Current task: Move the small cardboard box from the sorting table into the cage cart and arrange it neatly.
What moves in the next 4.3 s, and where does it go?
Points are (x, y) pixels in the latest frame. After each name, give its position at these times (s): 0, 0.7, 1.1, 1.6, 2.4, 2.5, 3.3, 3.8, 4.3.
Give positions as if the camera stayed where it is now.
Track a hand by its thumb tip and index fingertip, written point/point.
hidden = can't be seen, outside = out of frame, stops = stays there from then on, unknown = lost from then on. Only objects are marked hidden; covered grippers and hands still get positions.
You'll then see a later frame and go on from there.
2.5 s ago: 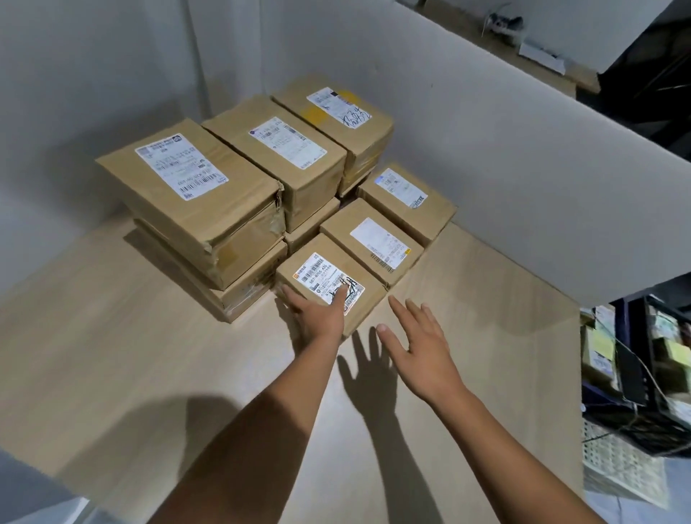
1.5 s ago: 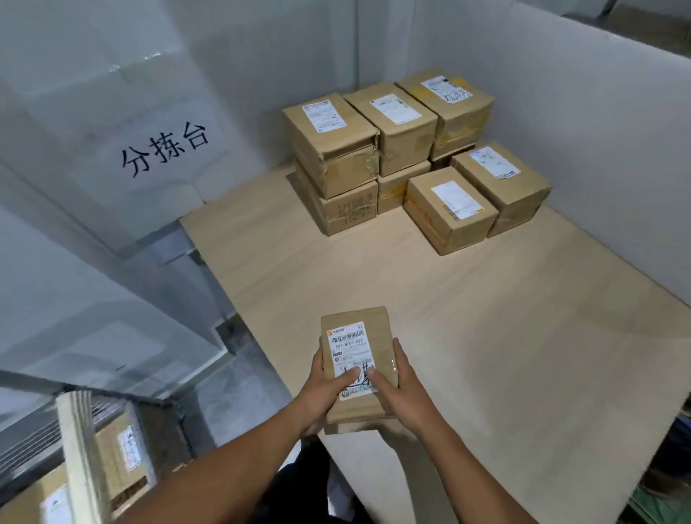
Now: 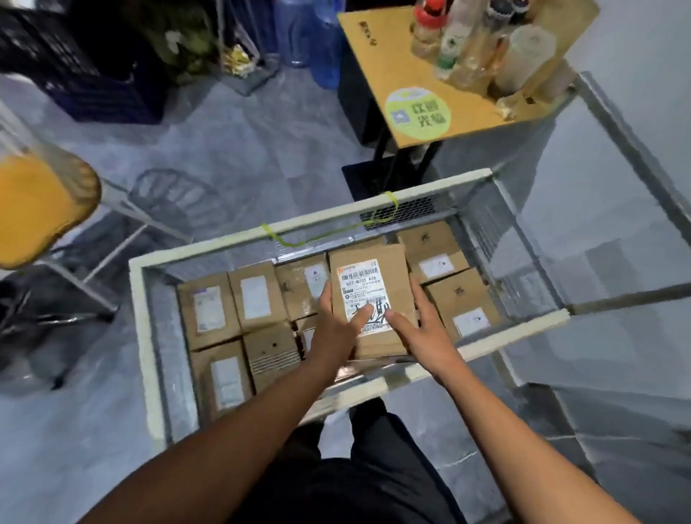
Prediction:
small cardboard box with scribbled barcode label: (373, 299) (313, 284) (300, 282) stops
left hand: (369, 308)/(332, 282) (311, 287)/(284, 281) (296, 289)/(264, 278) (296, 295)/(269, 286) (455, 344)/(435, 295) (507, 372)/(489, 319) outside outside outside
right hand: (384, 310)/(407, 270) (324, 285)/(332, 263) (309, 287)/(315, 266) (323, 282)/(330, 260) (497, 370)/(516, 335) (564, 396)/(587, 364) outside outside outside

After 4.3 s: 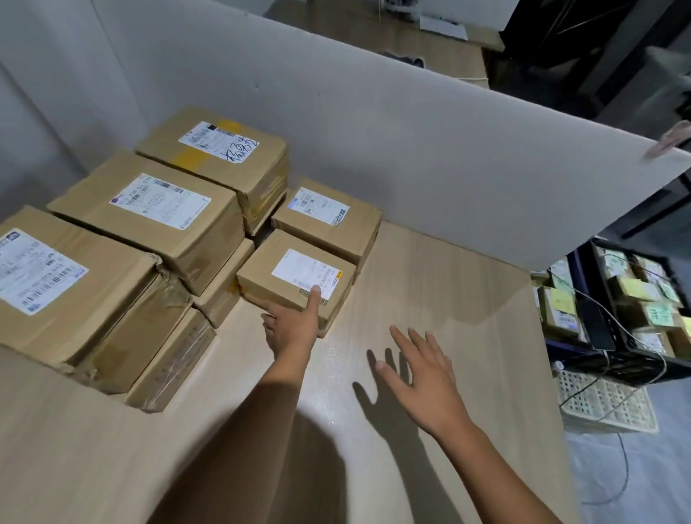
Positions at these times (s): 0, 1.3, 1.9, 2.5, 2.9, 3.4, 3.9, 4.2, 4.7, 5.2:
small cardboard box with pale label and yellow mark: (298, 281) outside outside hidden hidden outside outside outside hidden hidden
left hand: (317, 286)/(265, 301) outside outside unknown
right hand: (382, 361)/(393, 325) outside outside unknown

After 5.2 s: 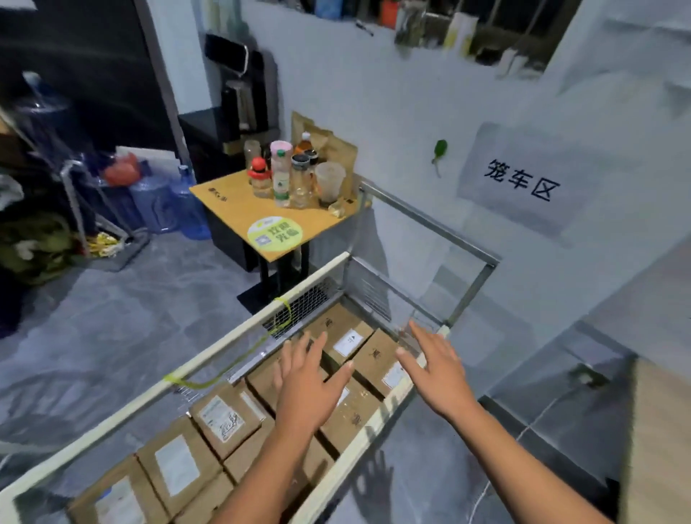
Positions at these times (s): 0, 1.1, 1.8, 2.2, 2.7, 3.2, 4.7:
left hand: (349, 359)/(322, 327) outside outside outside outside outside outside
right hand: (400, 346)/(411, 319) outside outside unknown

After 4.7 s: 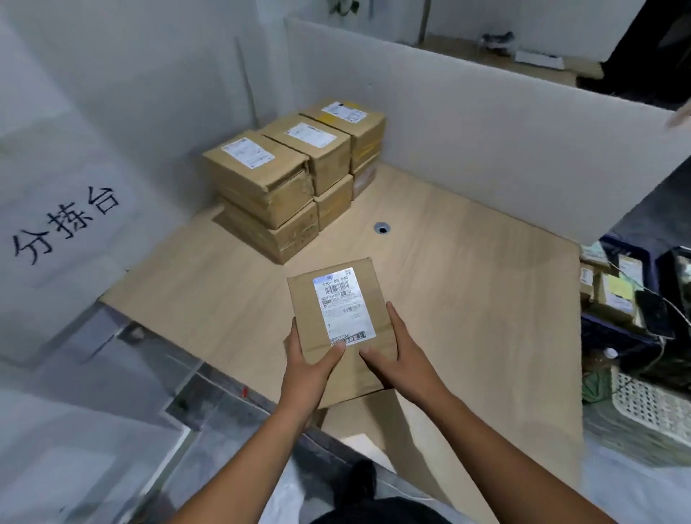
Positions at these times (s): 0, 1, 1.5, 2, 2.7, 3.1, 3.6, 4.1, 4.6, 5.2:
small cardboard box with blue-cornered label: (343, 330) outside outside outside outside stops
left hand: (346, 343)/(317, 313) outside outside outside outside outside outside (124, 387)/(63, 394) (240, 196)/(218, 203) (259, 161)/(220, 182)
right hand: (361, 347)/(387, 300) outside outside outside outside outside outside (149, 343)/(137, 304) (293, 196)/(306, 175) (280, 161)/(299, 142)

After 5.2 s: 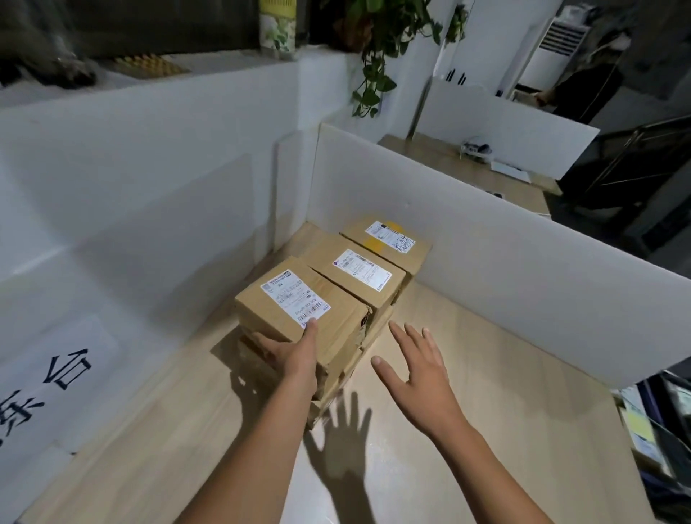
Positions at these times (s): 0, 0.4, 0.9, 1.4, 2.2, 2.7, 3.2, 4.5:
taped cardboard box with long shipping label: (302, 313) (297, 344) (331, 475) outside hidden hidden hidden outside
left hand: (314, 318)/(252, 335) (301, 363)/(250, 354) (359, 512)/(271, 481) outside unknown
right hand: (377, 356)/(391, 319) (342, 349)/(359, 316) (378, 491)/(374, 426) outside unknown

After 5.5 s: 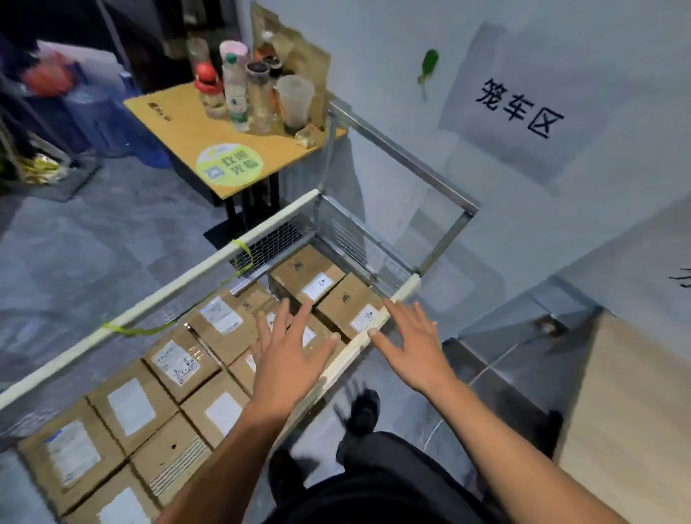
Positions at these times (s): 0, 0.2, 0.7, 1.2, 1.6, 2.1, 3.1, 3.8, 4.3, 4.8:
small cardboard box with black print and handwritten label: hidden outside outside outside outside outside outside (525, 402) (389, 300) (320, 274)
left hand: (335, 332)/(306, 295) (407, 319)/(382, 276) (665, 370)/(621, 308) outside outside outside outside/(651, 511) (558, 411)/(536, 379) (390, 299)/(370, 287) (329, 256)/(301, 267)
right hand: (373, 328)/(384, 295) (443, 317)/(458, 289) outside outside outside outside outside (582, 449)/(613, 438) (419, 309)/(435, 282) (348, 260)/(356, 236)

